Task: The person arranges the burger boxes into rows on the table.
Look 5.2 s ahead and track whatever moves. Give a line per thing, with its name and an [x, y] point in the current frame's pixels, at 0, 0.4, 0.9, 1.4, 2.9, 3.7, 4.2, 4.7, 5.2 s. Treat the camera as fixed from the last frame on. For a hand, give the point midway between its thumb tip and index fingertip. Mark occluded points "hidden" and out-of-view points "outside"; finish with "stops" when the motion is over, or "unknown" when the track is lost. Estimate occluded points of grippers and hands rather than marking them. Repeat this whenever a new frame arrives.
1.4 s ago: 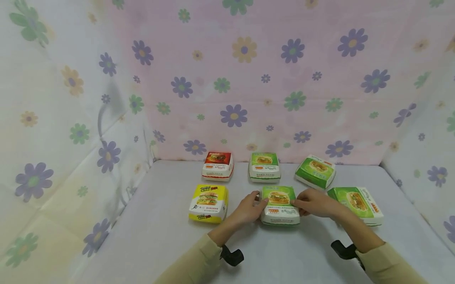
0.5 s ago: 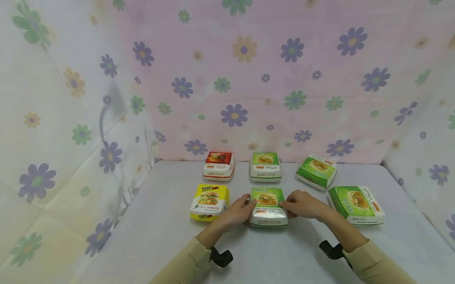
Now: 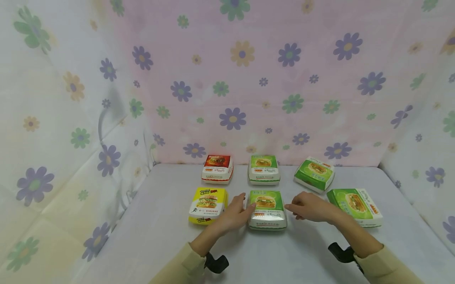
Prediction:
left hand: [246, 198] [256, 192] [279, 176] [293, 167] [293, 170] [297, 178] [300, 179] [293, 174] [300, 180]
right hand: [283, 211] [296, 199] [318, 176] [326, 162] [327, 175] [321, 178] [323, 169] [325, 181] [323, 175]

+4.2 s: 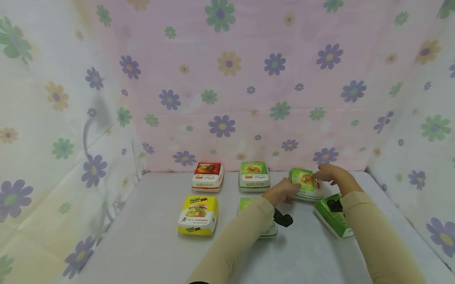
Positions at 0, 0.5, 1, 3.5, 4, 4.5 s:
left hand: [289, 184] [283, 179] [289, 185] [303, 193] [322, 214] [324, 219]
right hand: [311, 173] [314, 185] [311, 180] [333, 186] unknown

